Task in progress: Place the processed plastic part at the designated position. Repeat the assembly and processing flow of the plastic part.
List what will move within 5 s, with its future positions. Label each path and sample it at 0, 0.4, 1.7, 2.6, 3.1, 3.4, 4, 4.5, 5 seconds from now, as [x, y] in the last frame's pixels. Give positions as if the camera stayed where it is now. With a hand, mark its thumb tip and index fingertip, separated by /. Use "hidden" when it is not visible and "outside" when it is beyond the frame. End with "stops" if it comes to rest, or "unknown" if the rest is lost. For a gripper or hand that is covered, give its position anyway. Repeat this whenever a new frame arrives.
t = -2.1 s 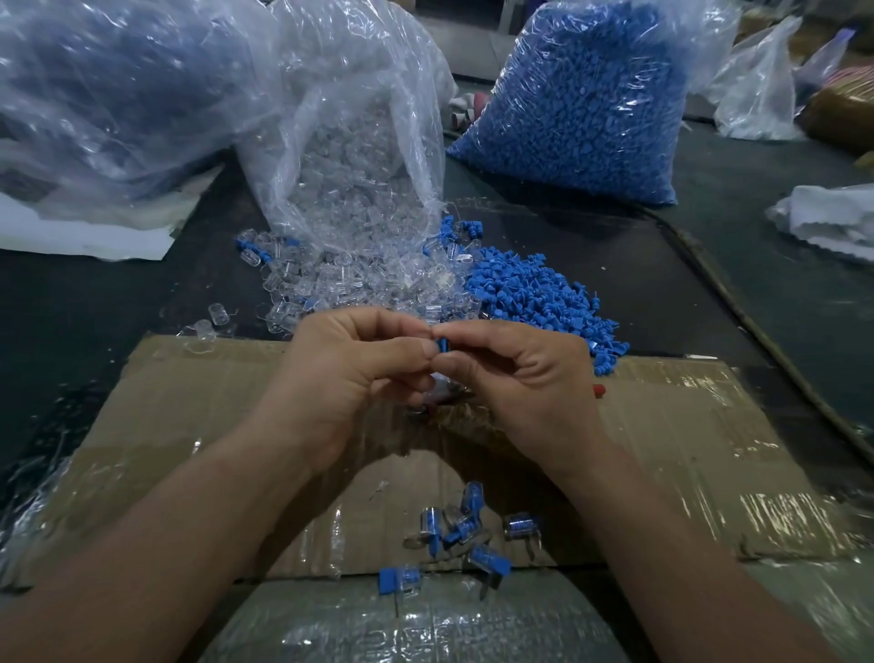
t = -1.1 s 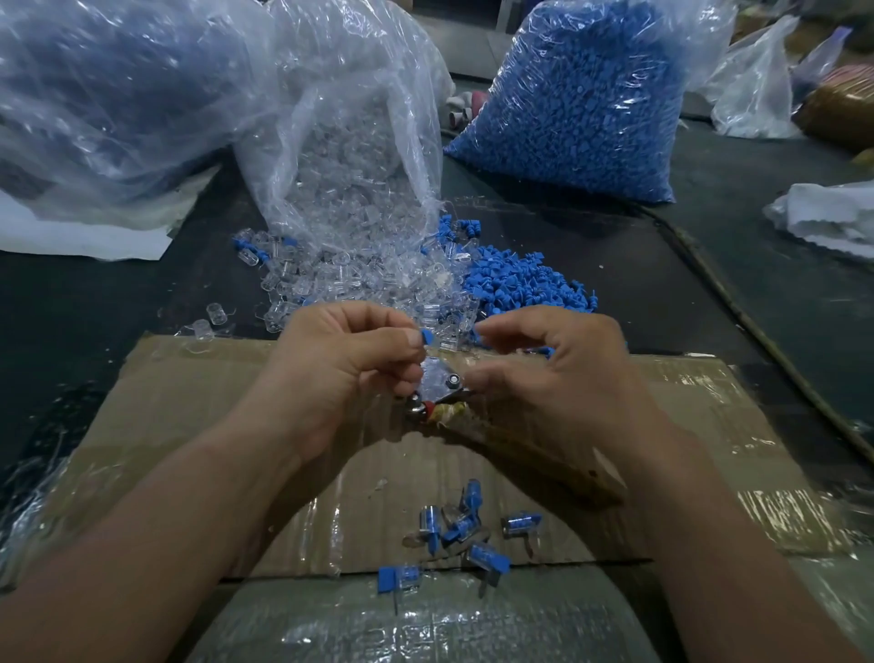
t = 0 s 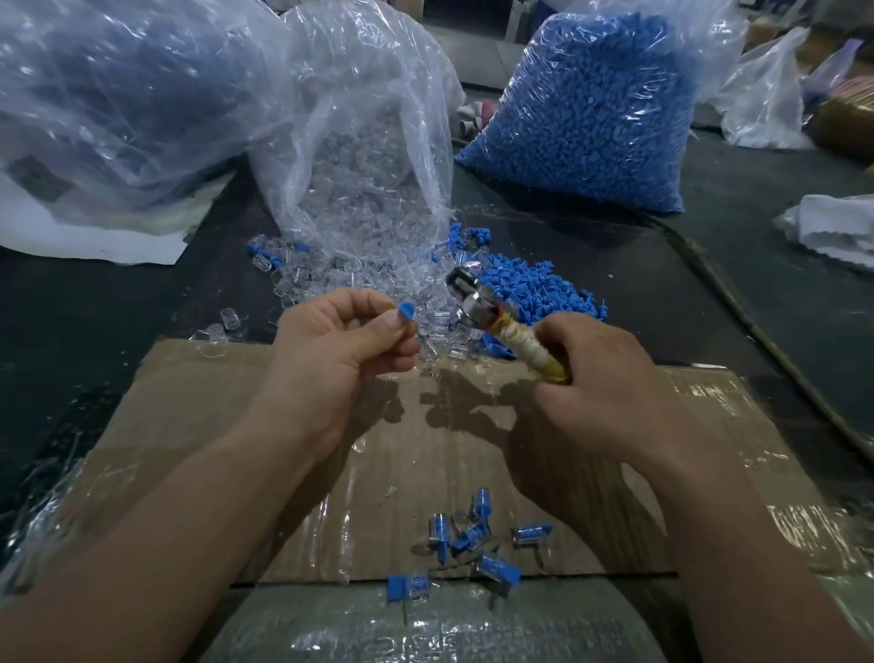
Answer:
metal pliers with taped handles: [516, 335] [490, 353] [523, 327] [480, 407] [475, 415] [492, 430] stops
blue and clear plastic part: [406, 312] [408, 308] [464, 417] hidden hidden hidden hidden hidden hidden
blue plastic insert: hidden hidden hidden hidden hidden hidden [555, 355] [497, 342] [455, 351]
clear plastic shell: hidden hidden hidden hidden hidden [402, 332] [420, 341] [427, 341] [438, 348]
left hand: [405, 326]/[403, 318] [407, 322]/[405, 312] [456, 419]/[465, 413] [387, 329]/[384, 314] [391, 326]/[395, 336] [397, 316]/[405, 314] [418, 338]/[424, 324] [431, 346]/[434, 333] [448, 357]/[449, 344]
right hand: [522, 379]/[523, 354] [483, 393]/[489, 353] [523, 367]/[519, 327] [459, 460]/[472, 375] [461, 456]/[463, 374] [549, 326]/[549, 332] [547, 351]/[544, 334] [488, 355]/[491, 329] [454, 359]/[450, 343]

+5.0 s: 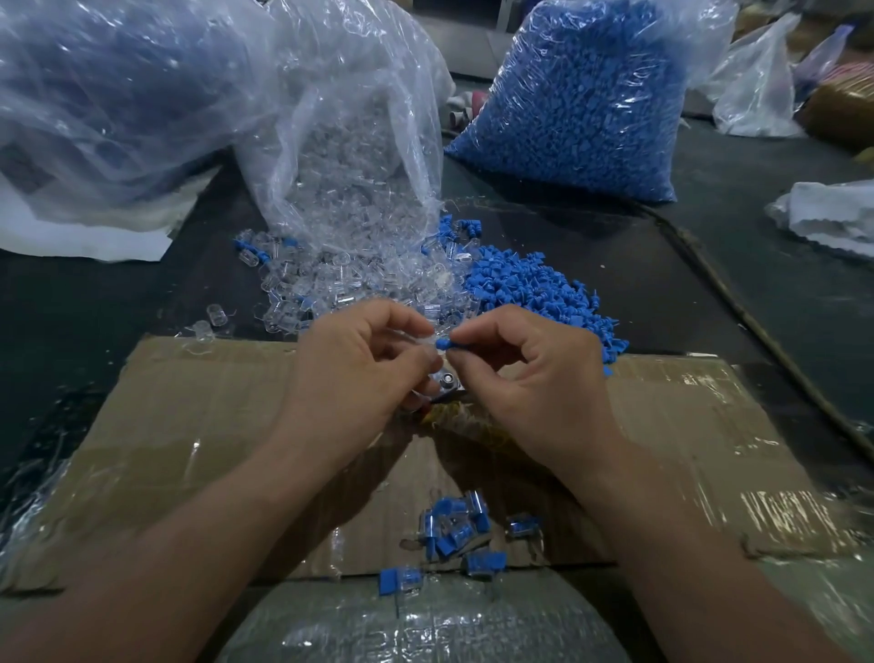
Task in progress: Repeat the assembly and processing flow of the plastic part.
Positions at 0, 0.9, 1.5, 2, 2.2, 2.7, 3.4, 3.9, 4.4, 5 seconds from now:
metal pliers with taped handles: [467, 420] [467, 420] [467, 420] [467, 420] [467, 420] [467, 420] [479, 410] [491, 367] [486, 334] [485, 343]
blue plastic insert: [444, 343] [451, 346] [447, 348] [450, 354] [451, 356] [444, 349] [423, 327] [403, 307] [397, 300] [401, 300]
left hand: [437, 349]/[438, 336] [448, 359]/[450, 341] [439, 363]/[441, 353] [444, 372]/[449, 356] [446, 376]/[446, 364] [439, 362]/[436, 356] [417, 342]/[414, 332] [400, 323]/[405, 314] [396, 316]/[394, 309] [403, 315]/[401, 307]
right hand: [443, 351]/[439, 335] [440, 366]/[448, 336] [439, 363]/[438, 312] [439, 364]/[438, 322] [437, 367]/[436, 317] [461, 370]/[455, 316] [485, 445]/[473, 373] [516, 383]/[505, 366] [491, 371]/[487, 337] [486, 378]/[483, 349]

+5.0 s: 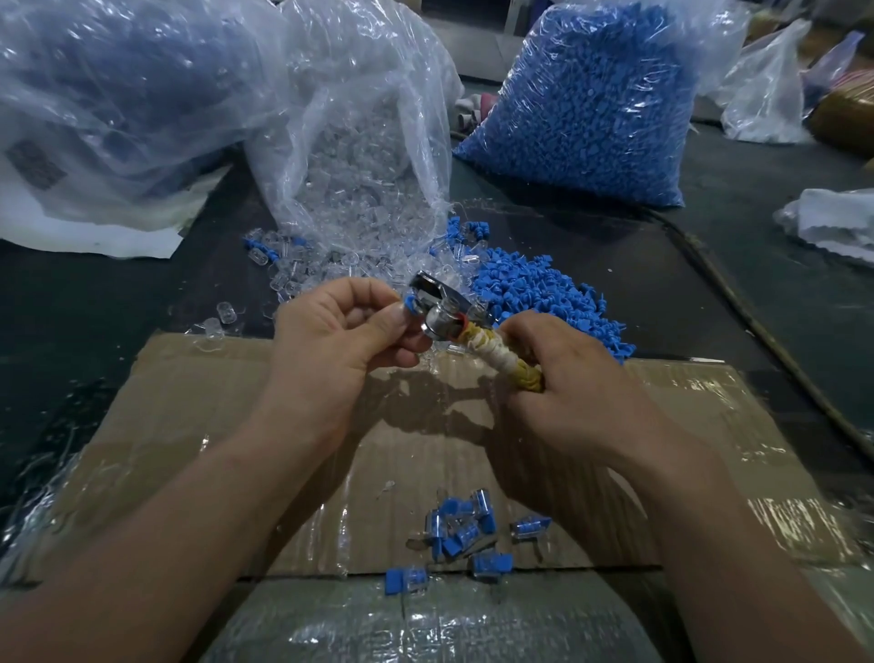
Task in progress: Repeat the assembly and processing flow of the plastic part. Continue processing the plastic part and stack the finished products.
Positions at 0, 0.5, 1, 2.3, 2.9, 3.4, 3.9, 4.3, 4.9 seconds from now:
metal pliers with taped handles: [492, 346] [485, 345] [505, 328] [476, 409] [485, 419] stops
blue plastic insert: [410, 301] [407, 306] [420, 327] hidden hidden hidden hidden hidden hidden
clear plastic shell: hidden hidden hidden hidden hidden hidden hidden [387, 333] [404, 315]
left hand: [411, 316]/[409, 308] [404, 314]/[407, 311] [418, 338]/[415, 332] [364, 324]/[367, 290] [360, 326]/[361, 317] [370, 333]/[361, 306] [390, 341]/[390, 307] [388, 345]/[394, 311] [404, 329]/[417, 298]
right hand: [492, 380]/[490, 351] [488, 382]/[488, 368] [501, 365]/[497, 328] [465, 479]/[467, 367] [515, 338]/[527, 344] [517, 333]/[517, 319] [500, 343]/[502, 334] [503, 345]/[499, 331] [496, 323]/[486, 302]

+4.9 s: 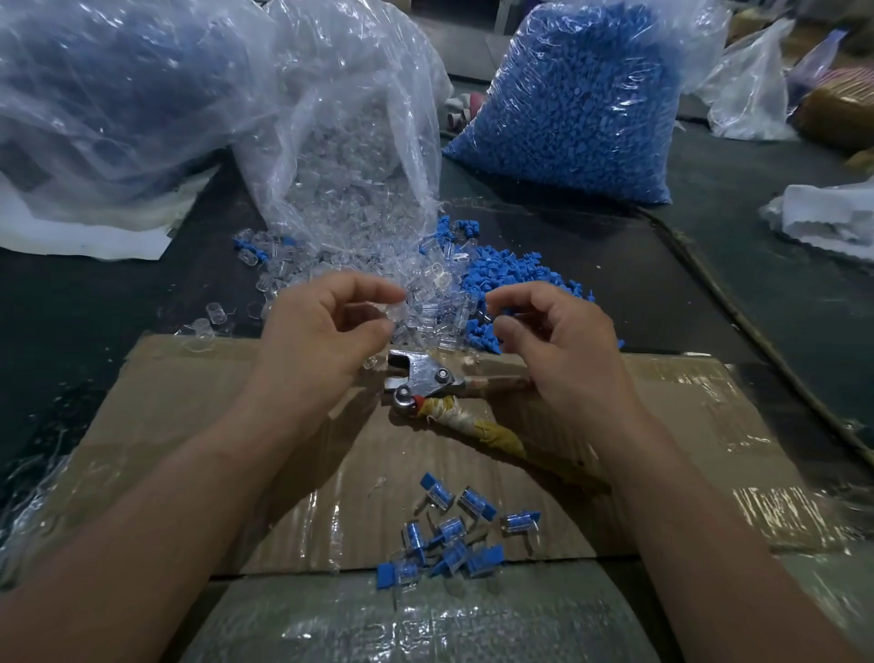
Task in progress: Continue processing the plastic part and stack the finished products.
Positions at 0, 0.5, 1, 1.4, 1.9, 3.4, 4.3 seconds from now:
blue plastic insert: [492, 314] [473, 324] [445, 336] [449, 344] [447, 349] [445, 361] [408, 315]
clear plastic shell: [395, 312] [419, 325] [430, 337] [435, 342] hidden hidden hidden
left hand: [395, 326]/[407, 295] [414, 336]/[415, 333] [432, 343]/[432, 330] [439, 349]/[447, 334] [447, 358]/[442, 347] [443, 372]/[439, 359] [400, 331]/[402, 316]
right hand: [487, 319]/[476, 298] [470, 337]/[463, 303] [432, 354]/[436, 332] [428, 361]/[435, 326] [430, 369]/[431, 326] [438, 369]/[431, 330] [481, 435]/[470, 368]

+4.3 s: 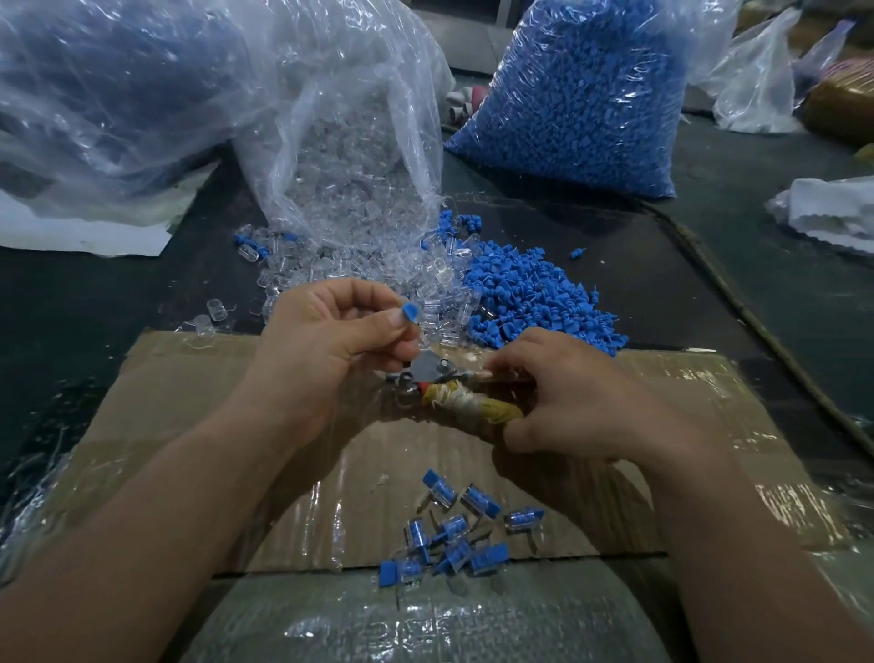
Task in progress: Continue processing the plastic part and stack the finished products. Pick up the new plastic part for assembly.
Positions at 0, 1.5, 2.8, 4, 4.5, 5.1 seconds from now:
metal pliers with taped handles: [475, 396] [475, 337] [484, 359] [463, 412] stops
blue plastic insert: [410, 312] [398, 294] [462, 477] stops
left hand: [402, 328]/[403, 313] [399, 308]/[403, 300] [472, 405]/[474, 406] [393, 318]/[406, 328] [401, 335]/[416, 342] [426, 340]/[447, 338]
right hand: [484, 432]/[473, 365] [474, 374]/[474, 351] [467, 394]/[479, 329] [509, 315]/[501, 299] [501, 323]/[490, 321] [456, 330]/[454, 325]

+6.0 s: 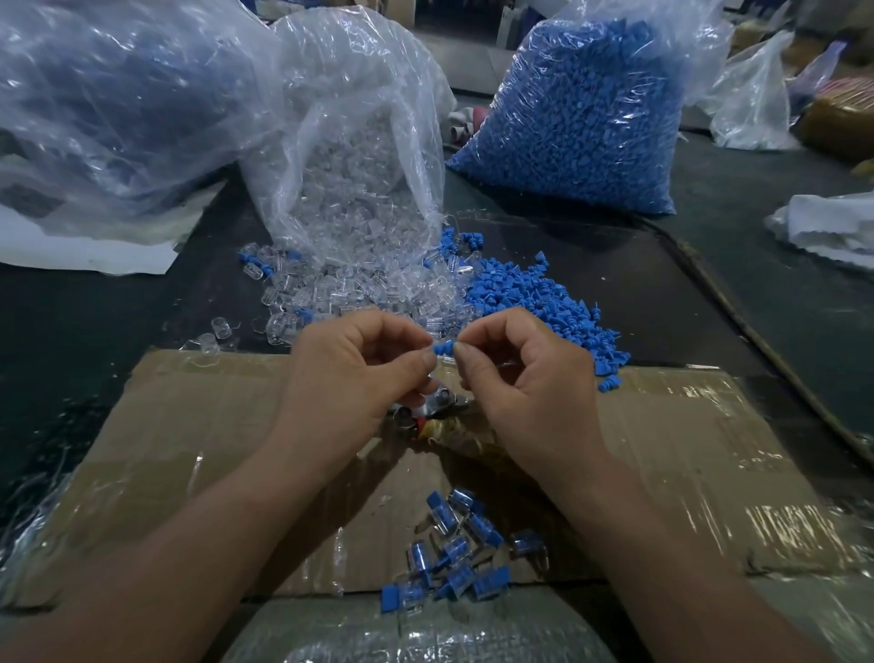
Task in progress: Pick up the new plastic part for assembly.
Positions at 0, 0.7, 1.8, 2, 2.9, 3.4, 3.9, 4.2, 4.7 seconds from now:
metal pliers with taped handles: [464, 432] [464, 432] [464, 432] [464, 432] [464, 432] [477, 430] [482, 397] [531, 325] [484, 350]
blue plastic insert: [445, 349] [444, 351] [445, 366] [446, 367] [429, 347] [417, 335] [393, 313] [387, 307] [399, 311]
left hand: [436, 359]/[436, 345] [433, 358]/[449, 337] [439, 375]/[443, 368] [433, 376]/[442, 367] [425, 363]/[425, 355] [413, 351]/[414, 337] [391, 327]/[390, 315] [386, 318]/[384, 306] [397, 322]/[399, 313]
right hand: [446, 345]/[449, 348] [436, 364]/[441, 360] [435, 378]/[434, 328] [440, 376]/[439, 328] [474, 391]/[472, 348] [471, 474]/[471, 395] [493, 400]/[491, 387] [515, 344]/[542, 355] [465, 373]/[483, 351]

